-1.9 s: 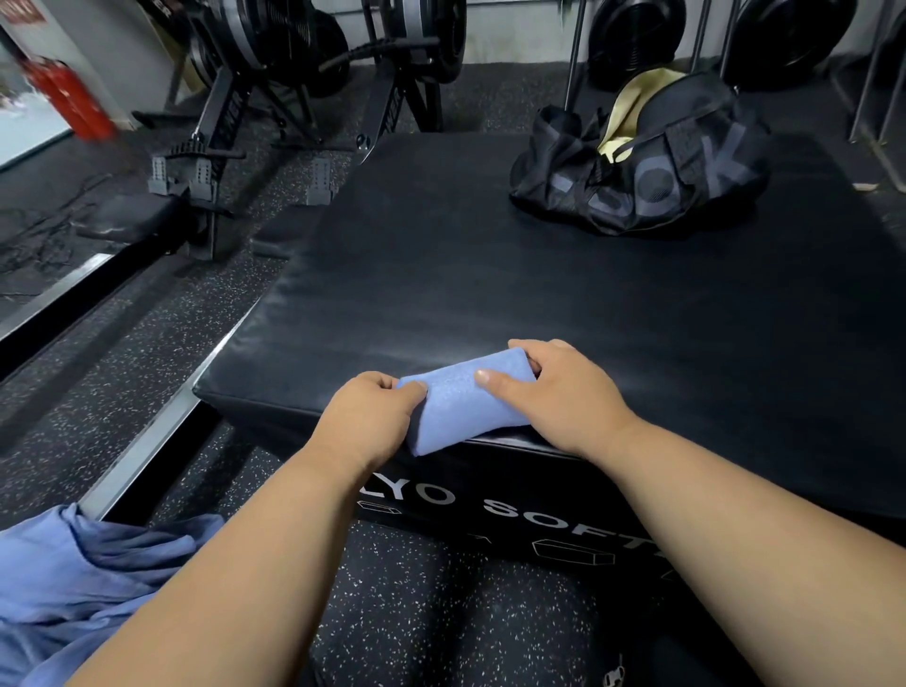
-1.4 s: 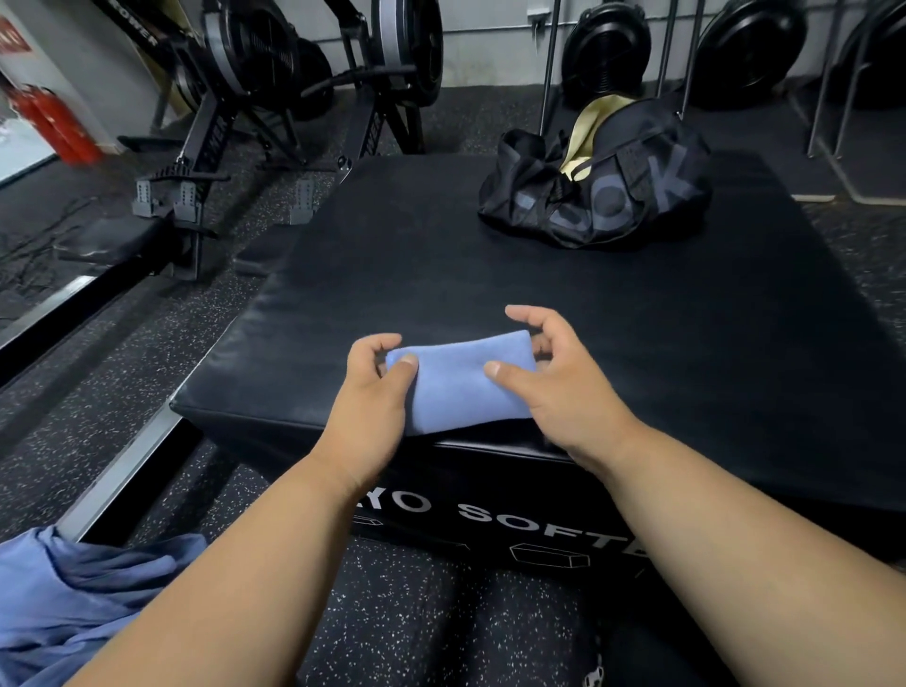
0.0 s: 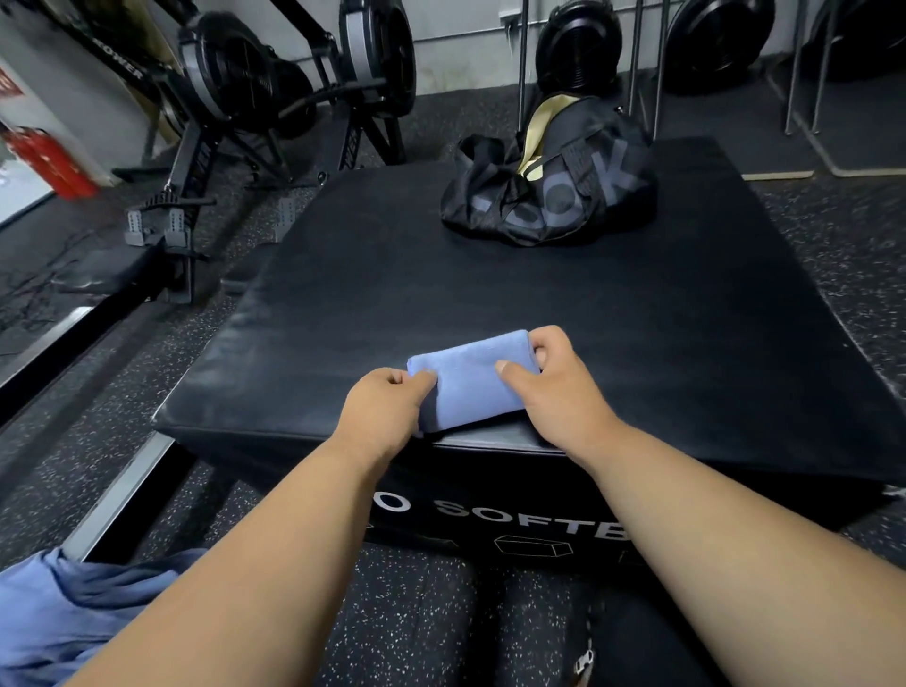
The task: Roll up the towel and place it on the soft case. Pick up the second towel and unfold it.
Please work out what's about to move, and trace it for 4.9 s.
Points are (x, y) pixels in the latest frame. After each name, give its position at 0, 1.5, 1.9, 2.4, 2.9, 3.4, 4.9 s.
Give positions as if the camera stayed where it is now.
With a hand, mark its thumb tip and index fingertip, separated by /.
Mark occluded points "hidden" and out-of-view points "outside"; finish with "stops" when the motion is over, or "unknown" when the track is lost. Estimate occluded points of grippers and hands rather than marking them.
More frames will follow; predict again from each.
light blue towel: (473, 381) (717, 262) (741, 252) (710, 274) stops
left hand: (426, 377)/(414, 402) (513, 349)/(504, 347) (514, 350)/(504, 347) (515, 352)/(502, 347) (426, 463)/(421, 429) outside/(57, 665) outside
right hand: (501, 364)/(519, 354) (659, 298)/(675, 245) (679, 279)/(694, 236) (603, 343)/(607, 308) (436, 428)/(448, 381) (92, 615)/(112, 558) (45, 655)/(65, 623)

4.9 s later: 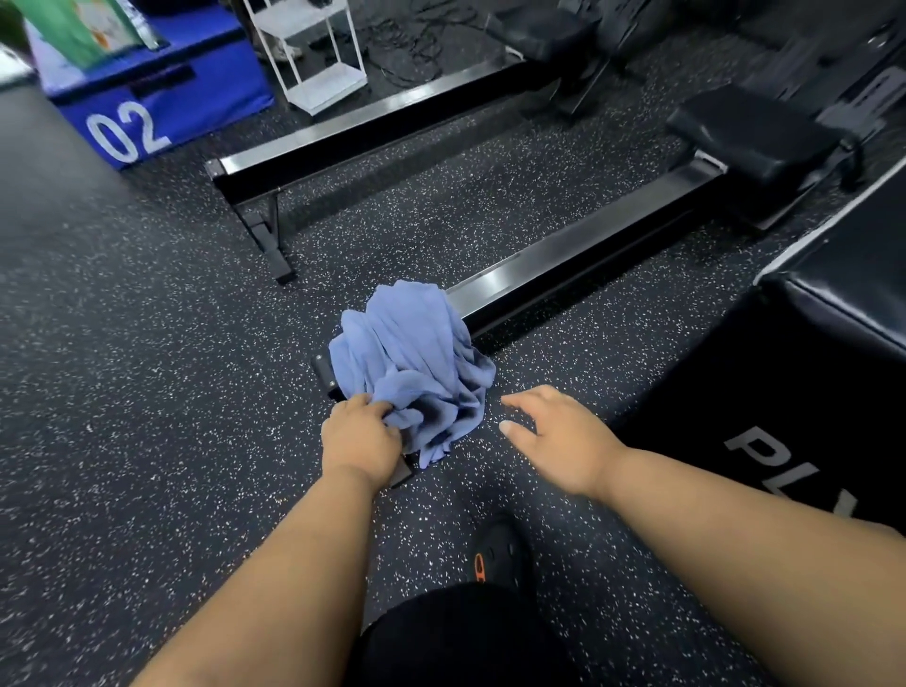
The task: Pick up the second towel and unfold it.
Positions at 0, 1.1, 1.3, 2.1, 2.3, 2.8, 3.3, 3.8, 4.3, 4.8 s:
right hand: (506, 420)/(505, 394) outside unknown

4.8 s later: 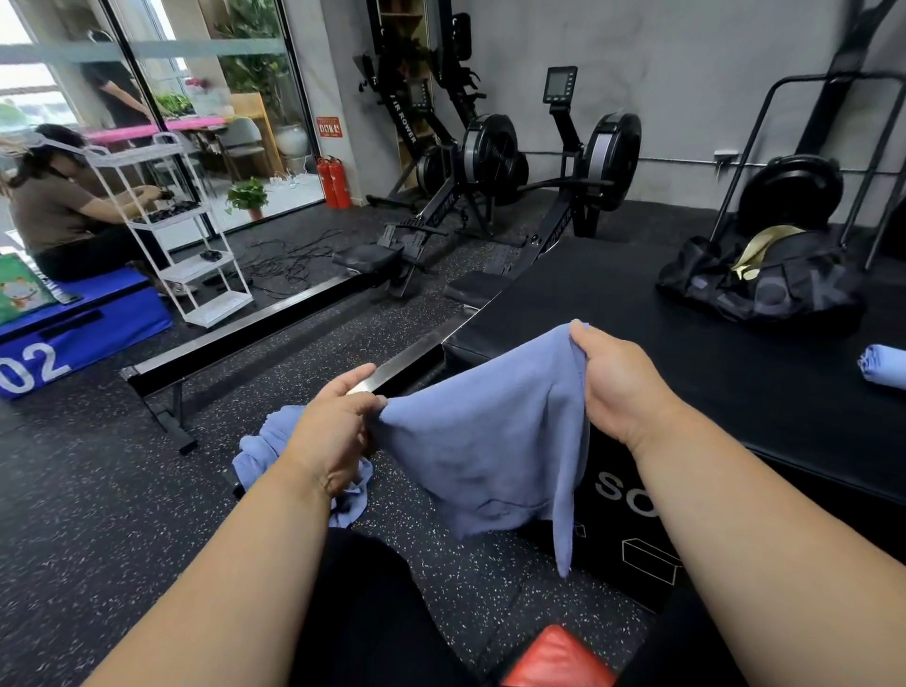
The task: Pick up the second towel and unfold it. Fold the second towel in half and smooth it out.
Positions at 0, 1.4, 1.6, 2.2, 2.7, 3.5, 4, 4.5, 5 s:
light blue towel: (488, 436) (504, 446) (512, 438) (535, 421) (590, 370) (596, 340) (594, 345) stops
left hand: (384, 405)/(383, 370) (393, 420)/(393, 376) (389, 404)/(397, 376) (414, 342)/(417, 329) (494, 274)/(496, 257) (524, 365)/(518, 370) (528, 366)/(514, 368) (515, 372)/(514, 373) (514, 378)/(514, 382)
right hand: (565, 325)/(556, 343) (606, 361)/(596, 332) (621, 360)/(603, 337) (674, 327)/(663, 337) (725, 289)/(716, 290) (646, 401)/(650, 381) (661, 400)/(657, 397) (658, 413)/(661, 415) (661, 429)/(661, 420)

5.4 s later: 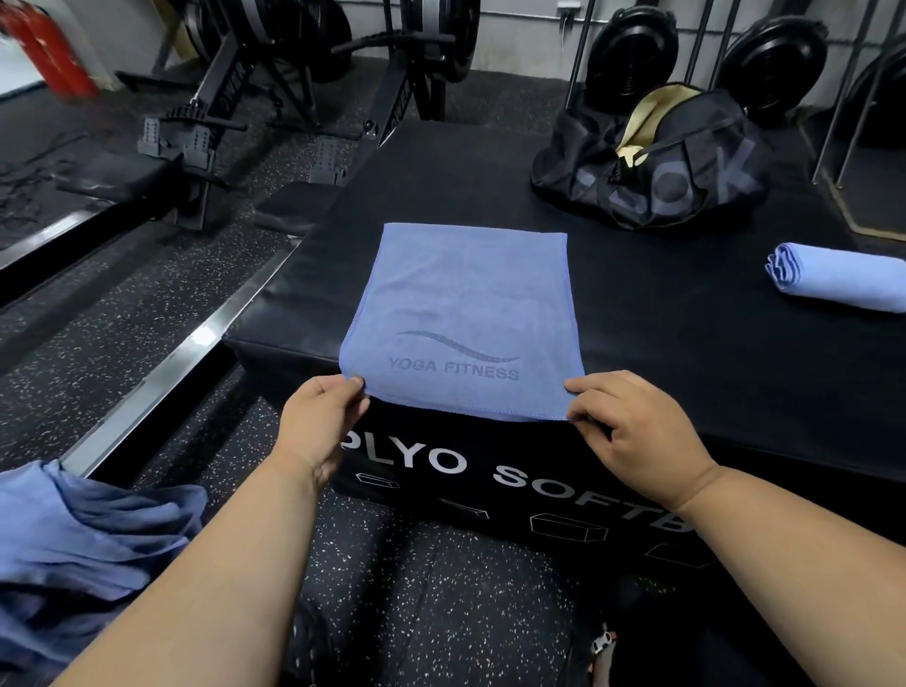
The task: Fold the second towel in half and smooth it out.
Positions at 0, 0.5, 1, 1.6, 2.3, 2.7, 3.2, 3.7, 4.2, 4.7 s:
light blue towel: (467, 319) (467, 320) (467, 321) (501, 271) (508, 288) (509, 289) (507, 288) (521, 276) (489, 489) outside
left hand: (359, 382)/(359, 385) (354, 389)/(348, 384) (335, 372)/(331, 367) (407, 290)/(395, 313) (398, 338)/(395, 337) (397, 342)/(406, 320) (408, 346)/(417, 339) (366, 300)/(374, 302) (160, 316)/(188, 282) unknown
right hand: (583, 423)/(579, 421) (575, 430)/(577, 422) (582, 422)/(587, 419) (630, 329)/(635, 323) (620, 366)/(634, 363) (621, 366)/(625, 365) (620, 359)/(623, 363) (671, 299)/(664, 309) (780, 305)/(812, 253) (858, 497)/(869, 388)

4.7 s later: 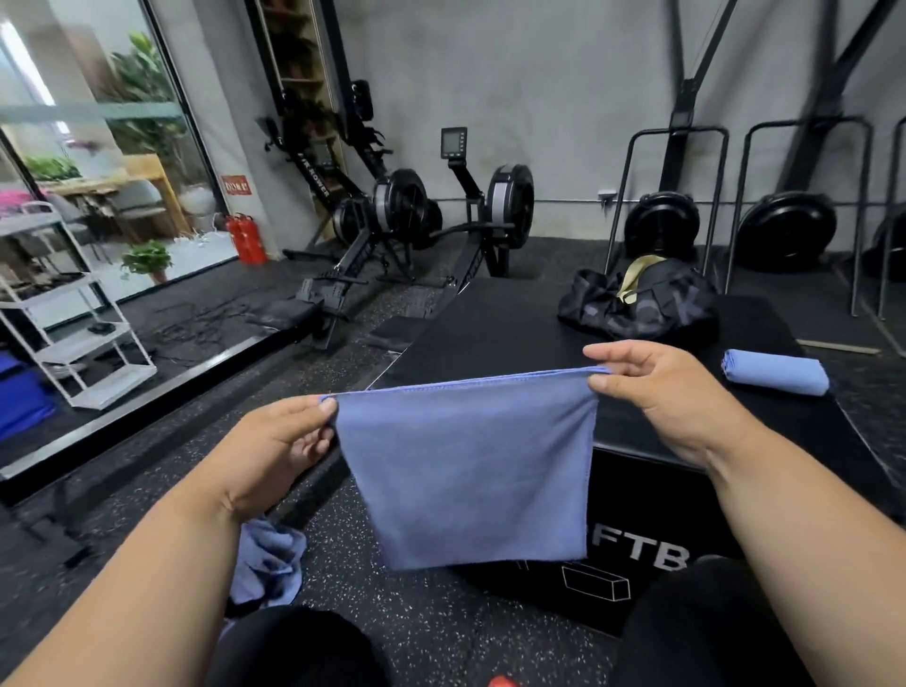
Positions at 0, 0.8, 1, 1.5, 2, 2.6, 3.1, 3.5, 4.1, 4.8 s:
light blue towel: (474, 467) (459, 479) (460, 457) (450, 523) (448, 507) (446, 525) (447, 511) (432, 508) (397, 455) (402, 437)
left hand: (345, 413)/(352, 416) (315, 415)/(307, 388) (334, 385)/(330, 352) (441, 402)/(437, 377) (442, 411)/(426, 384) (439, 426)/(414, 405) (433, 415)/(426, 401) (422, 436)/(404, 396) (373, 357)/(361, 321) (370, 336)/(365, 287)
right hand: (583, 384)/(584, 356) (602, 378)/(586, 344) (612, 358)/(602, 324) (509, 339)/(474, 371) (481, 392)/(460, 381) (442, 413)/(451, 389) (446, 405)/(456, 381) (456, 413)/(451, 421) (429, 527)/(440, 488) (440, 467)/(426, 433)

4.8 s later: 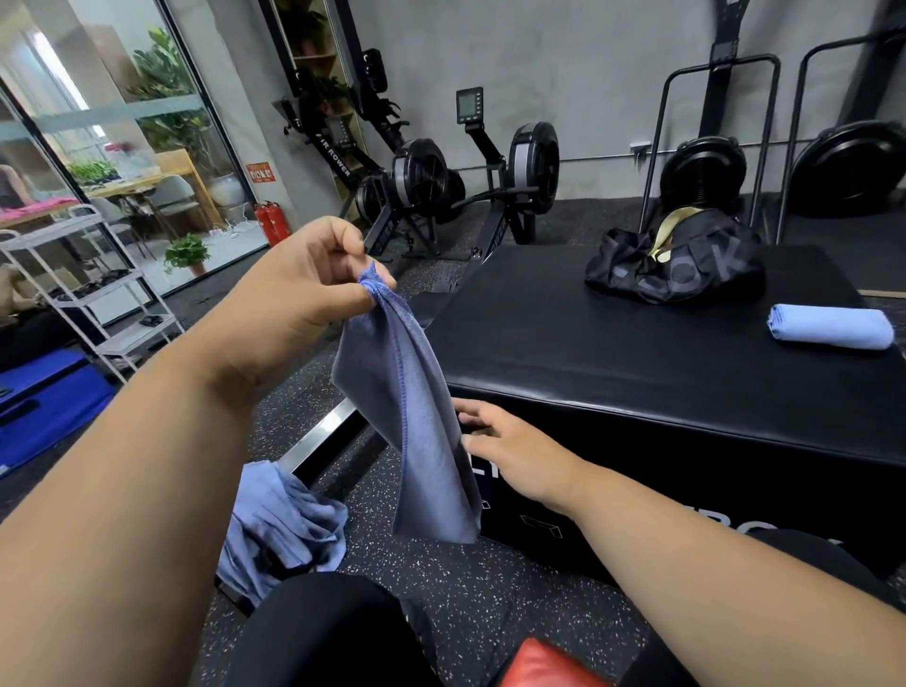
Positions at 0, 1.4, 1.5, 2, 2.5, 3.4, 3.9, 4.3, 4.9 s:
light blue towel: (415, 411) (417, 430) (415, 430) (422, 431) (417, 446) (392, 448) (409, 399) (400, 394) (435, 434)
left hand: (373, 310)/(363, 259) (348, 320)/(332, 277) (343, 315)/(324, 273) (327, 331)/(312, 296) (322, 340)/(307, 307) (353, 335)/(343, 307) (386, 296)/(366, 271) (356, 286)/(336, 260) (295, 398)/(290, 375)
right hand: (458, 439)/(443, 406) (506, 488)/(492, 465) (515, 496)/(495, 471) (540, 480)/(541, 477) (546, 503)/(555, 488) (502, 505)/(498, 504) (430, 534)/(444, 506) (460, 504)/(466, 509) (577, 429)/(567, 421)

